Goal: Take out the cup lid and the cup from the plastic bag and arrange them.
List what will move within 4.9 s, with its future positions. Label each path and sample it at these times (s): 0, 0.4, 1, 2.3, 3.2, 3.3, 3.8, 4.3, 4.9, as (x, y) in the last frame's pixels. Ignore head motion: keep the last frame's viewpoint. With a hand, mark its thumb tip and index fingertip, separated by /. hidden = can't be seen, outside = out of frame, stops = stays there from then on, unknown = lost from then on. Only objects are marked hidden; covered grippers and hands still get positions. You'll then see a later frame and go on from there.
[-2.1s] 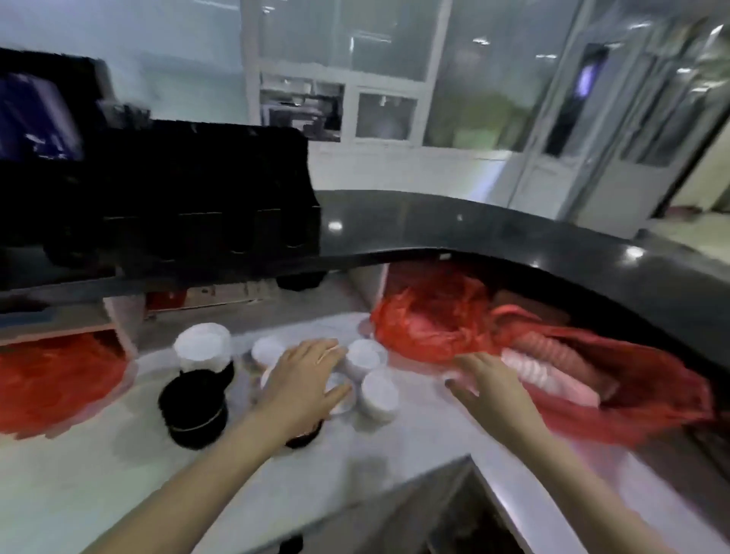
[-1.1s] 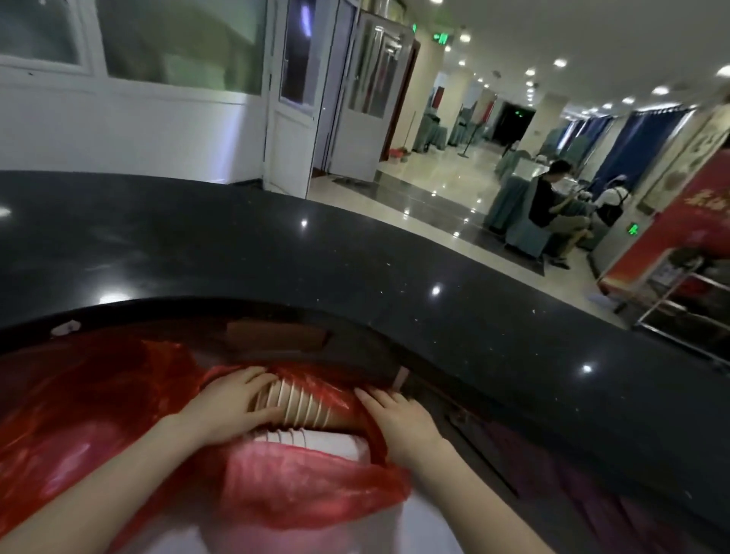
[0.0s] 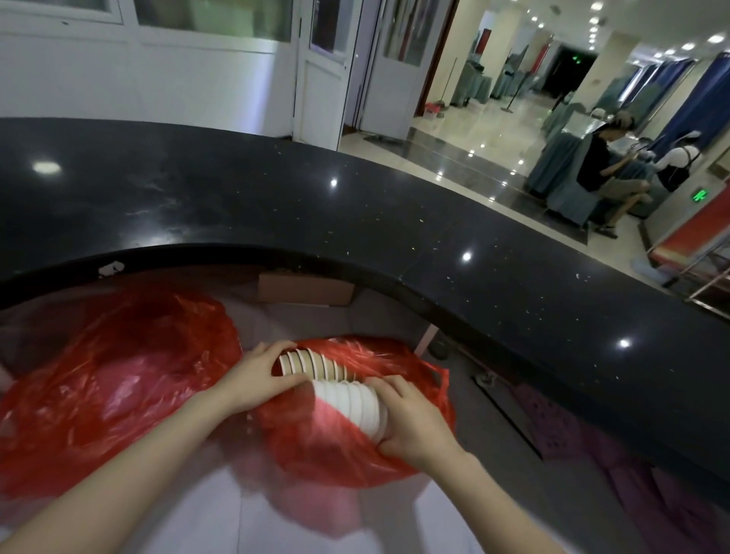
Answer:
red plastic bag: (348, 440) (349, 447) (321, 436) (384, 463) (373, 474) stops
stack of white paper cups: (348, 409) (381, 371) (409, 344) (453, 384) (458, 390) (462, 392) (499, 346) hidden hidden
stack of brown paper cups: (316, 367) (322, 383) (344, 346) (393, 359) (399, 360) (401, 362) (360, 315) hidden hidden
left hand: (312, 380)/(296, 343) (298, 425)/(302, 354) (348, 357)/(342, 292) (374, 419)/(370, 385) (404, 421)/(390, 357) (410, 417)/(392, 359) (389, 386)/(350, 311) unknown
right hand: (378, 440)/(364, 379) (382, 424)/(403, 360) (376, 381)/(422, 341) (411, 415)/(471, 378) (420, 427)/(474, 381) (425, 429)/(479, 381) (457, 417)/(526, 337) unknown

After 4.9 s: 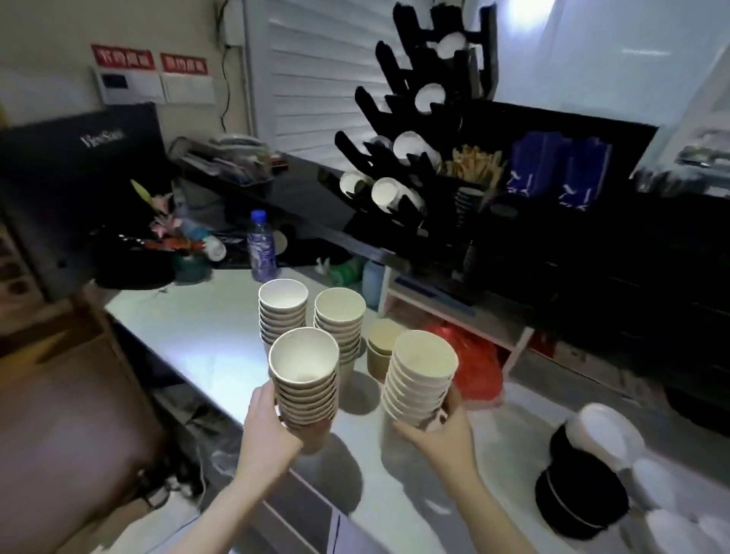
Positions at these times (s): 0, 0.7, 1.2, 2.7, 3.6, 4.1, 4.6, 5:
stack of white paper cups: (416, 383) (399, 375) (396, 383) (412, 333) (417, 232) (410, 125) (392, 127) (402, 139)
stack of brown paper cups: (306, 383) (290, 346) stops
left hand: (331, 427)/(298, 389) (307, 384)/(272, 342) (269, 409)/(234, 380) (415, 347)/(396, 297) (382, 219)/(390, 209) (375, 162)/(377, 132) (381, 168)/(384, 137) (380, 168)/(383, 136)
right hand: (392, 426)/(432, 375) (372, 412)/(410, 370) (382, 424)/(412, 369) (422, 426)/(480, 406) (394, 300)/(452, 265) (405, 137)/(431, 103) (388, 128)/(387, 93) (397, 148)/(395, 113)

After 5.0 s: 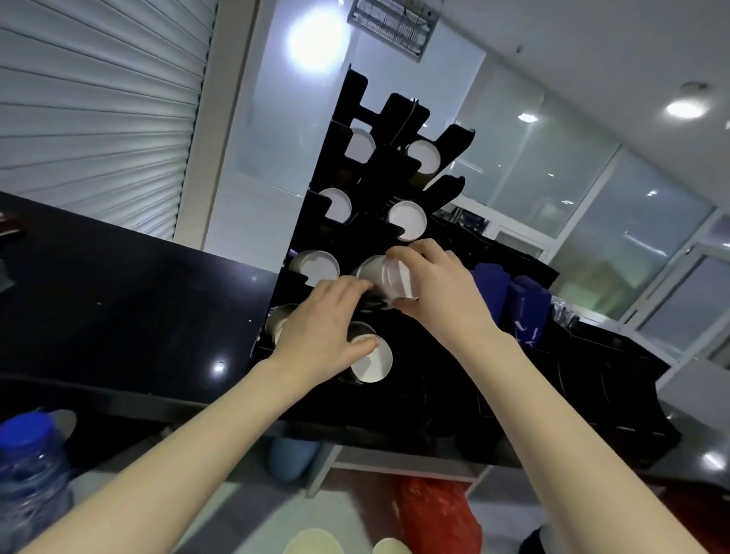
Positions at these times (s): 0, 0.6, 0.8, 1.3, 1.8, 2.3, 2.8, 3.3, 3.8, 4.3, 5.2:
short stack of white paper cups: outside outside outside outside (516, 453) (403, 364) (369, 351) (385, 360) stops
left hand: (379, 335)/(370, 278) (504, 483)/(500, 470) outside outside (498, 457)/(474, 432) (352, 416)/(359, 363) (333, 420)/(346, 380) (364, 492)/(367, 440) outside outside outside
right hand: (397, 302)/(391, 249) (519, 534)/(516, 501) outside outside outside/(641, 514) (419, 400)/(431, 334) (381, 386)/(376, 335) (404, 447)/(413, 394) outside outside outside

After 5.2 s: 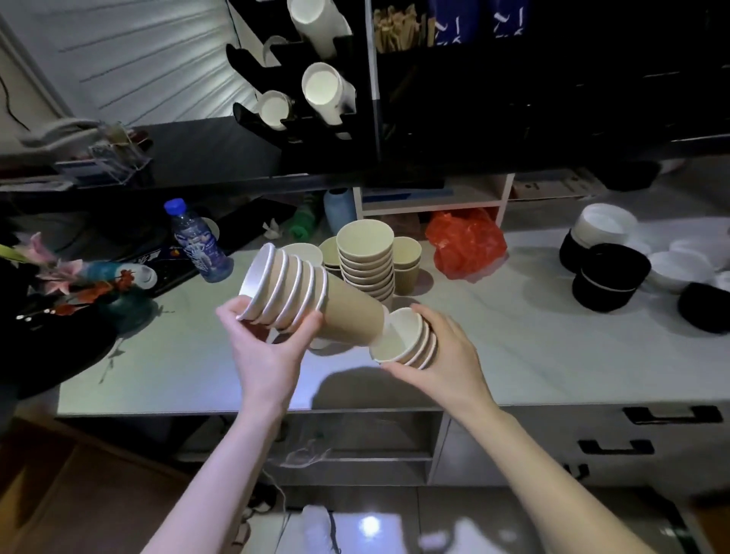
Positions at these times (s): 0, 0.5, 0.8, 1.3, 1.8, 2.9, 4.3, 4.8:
stack of brown paper cups: (310, 297) (367, 332) (373, 327) (353, 296) hidden hidden (290, 158) outside
short stack of brown paper cups: (407, 340) (457, 326) (453, 326) (408, 181) (252, 39) (266, 102) stops
left hand: (324, 318)/(265, 300) (381, 366)/(353, 325) (390, 354)/(357, 304) (374, 190)/(356, 156) (232, 120)/(217, 88) (249, 124)/(240, 101) (269, 175)/(249, 155) (237, 68)/(206, 18)
right hand: (380, 364)/(407, 306) (444, 339)/(480, 292) (438, 360)/(463, 322) (390, 231)/(447, 151) (262, 69)/outside (269, 126)/(247, 84) (342, 237)/(366, 159) outside

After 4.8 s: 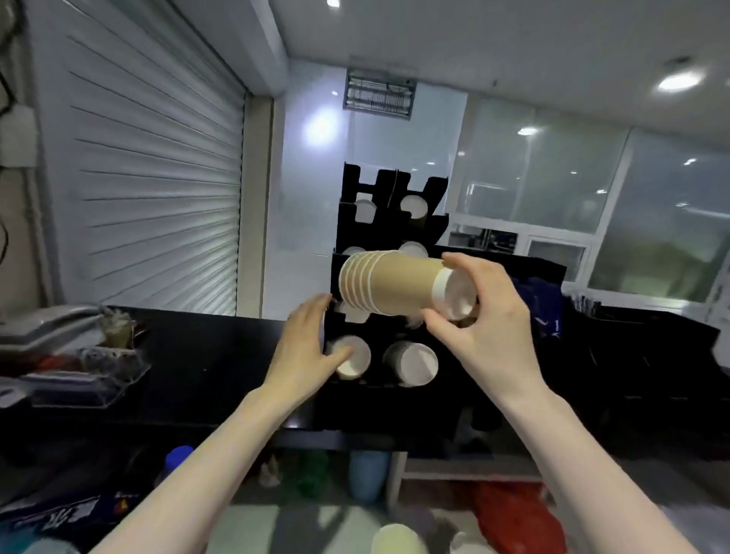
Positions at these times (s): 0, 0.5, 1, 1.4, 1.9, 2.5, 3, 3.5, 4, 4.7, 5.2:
stack of brown paper cups: (405, 286) (347, 285) (345, 303) (346, 301) (355, 299) stops
stack of brown paper cups: hidden hidden hidden hidden outside outside outside outside outside (410, 258) (354, 241)
left hand: (352, 344)/(330, 294) (344, 353)/(336, 305) (343, 354)/(335, 307) (345, 356)/(335, 306) outside outside outside outside outside (346, 298)/(330, 263) (354, 296)/(342, 240)
right hand: (427, 315)/(443, 260) (356, 292)/(346, 256) (355, 322)/(347, 287) (351, 320)/(342, 279) outside outside outside outside outside/(416, 525) (425, 290)/(449, 239) (356, 251)/(353, 219)

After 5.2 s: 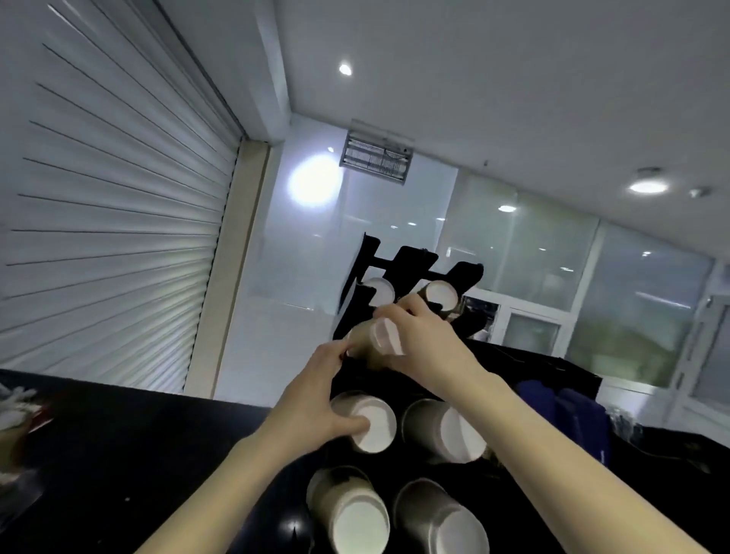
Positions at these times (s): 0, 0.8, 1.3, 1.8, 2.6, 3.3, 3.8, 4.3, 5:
short stack of brown paper cups: hidden hidden outside outside (409, 261) (378, 284) (384, 293) (384, 293) hidden
left hand: (371, 424)/(360, 340) outside unknown
right hand: (376, 355)/(374, 310) outside outside outside (424, 260)/(421, 219) (377, 300)/(372, 262) (499, 492)/(490, 484) outside outside

